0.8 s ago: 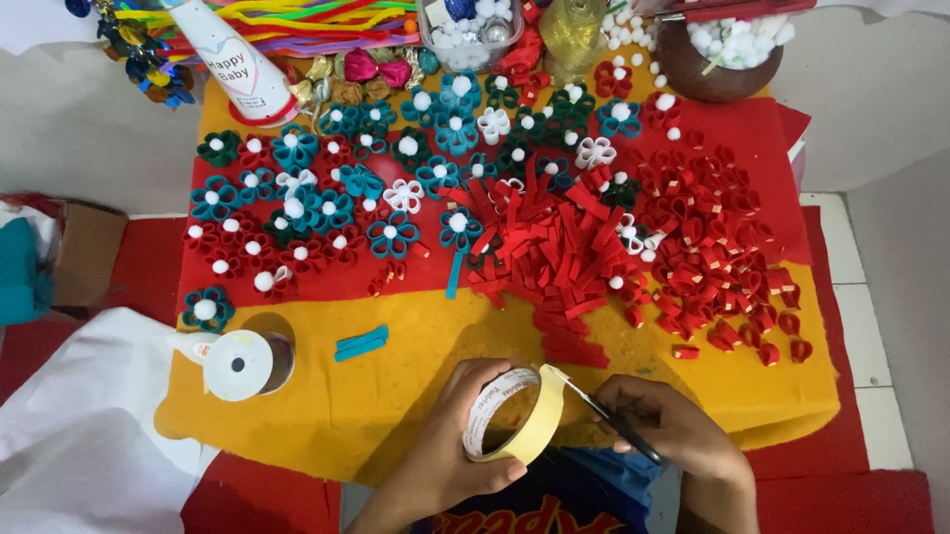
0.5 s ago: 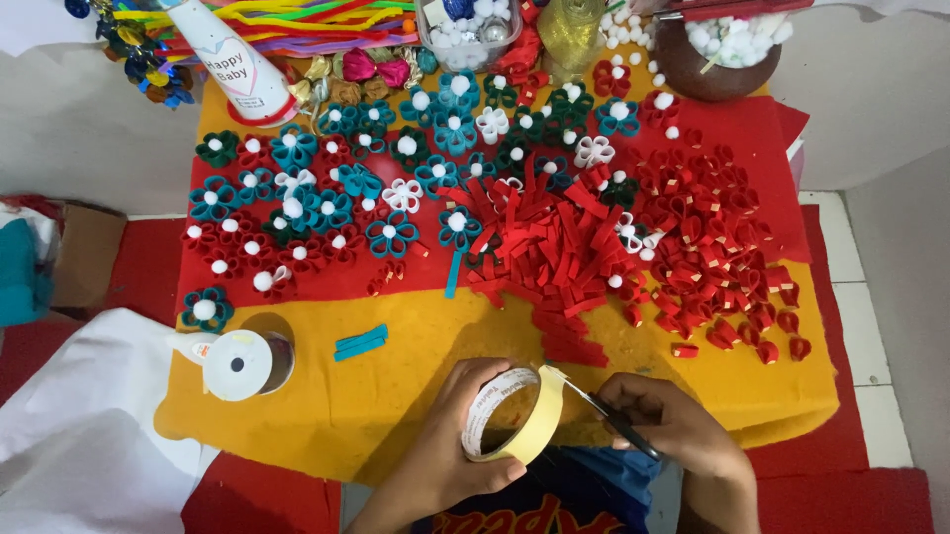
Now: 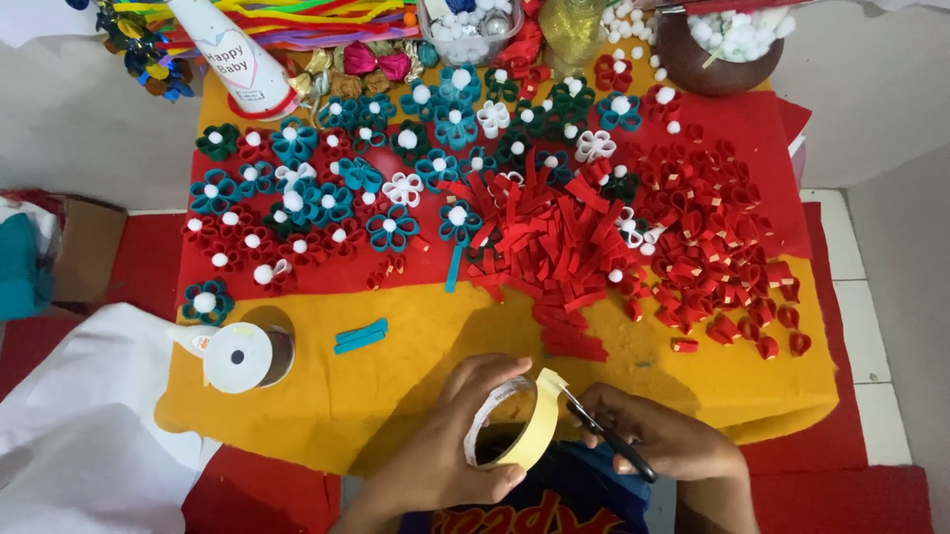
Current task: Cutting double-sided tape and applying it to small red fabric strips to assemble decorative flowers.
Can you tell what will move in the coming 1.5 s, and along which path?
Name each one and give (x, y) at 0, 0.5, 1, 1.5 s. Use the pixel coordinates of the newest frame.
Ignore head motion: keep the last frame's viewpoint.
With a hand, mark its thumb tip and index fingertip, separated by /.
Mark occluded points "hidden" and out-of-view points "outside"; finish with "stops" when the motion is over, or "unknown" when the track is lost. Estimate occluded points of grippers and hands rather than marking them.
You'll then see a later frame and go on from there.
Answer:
yellow double-sided tape roll: (512, 424) (510, 427) (512, 405) (512, 412)
black-handled scissors: (601, 432) (606, 422) (627, 400) (626, 400)
left hand: (519, 471)/(530, 367) (516, 469)/(542, 381) (516, 453)/(543, 362) (518, 455)/(550, 366)
right hand: (614, 458)/(568, 428) (608, 472)/(583, 415) (646, 446)/(619, 409) (640, 439)/(622, 407)

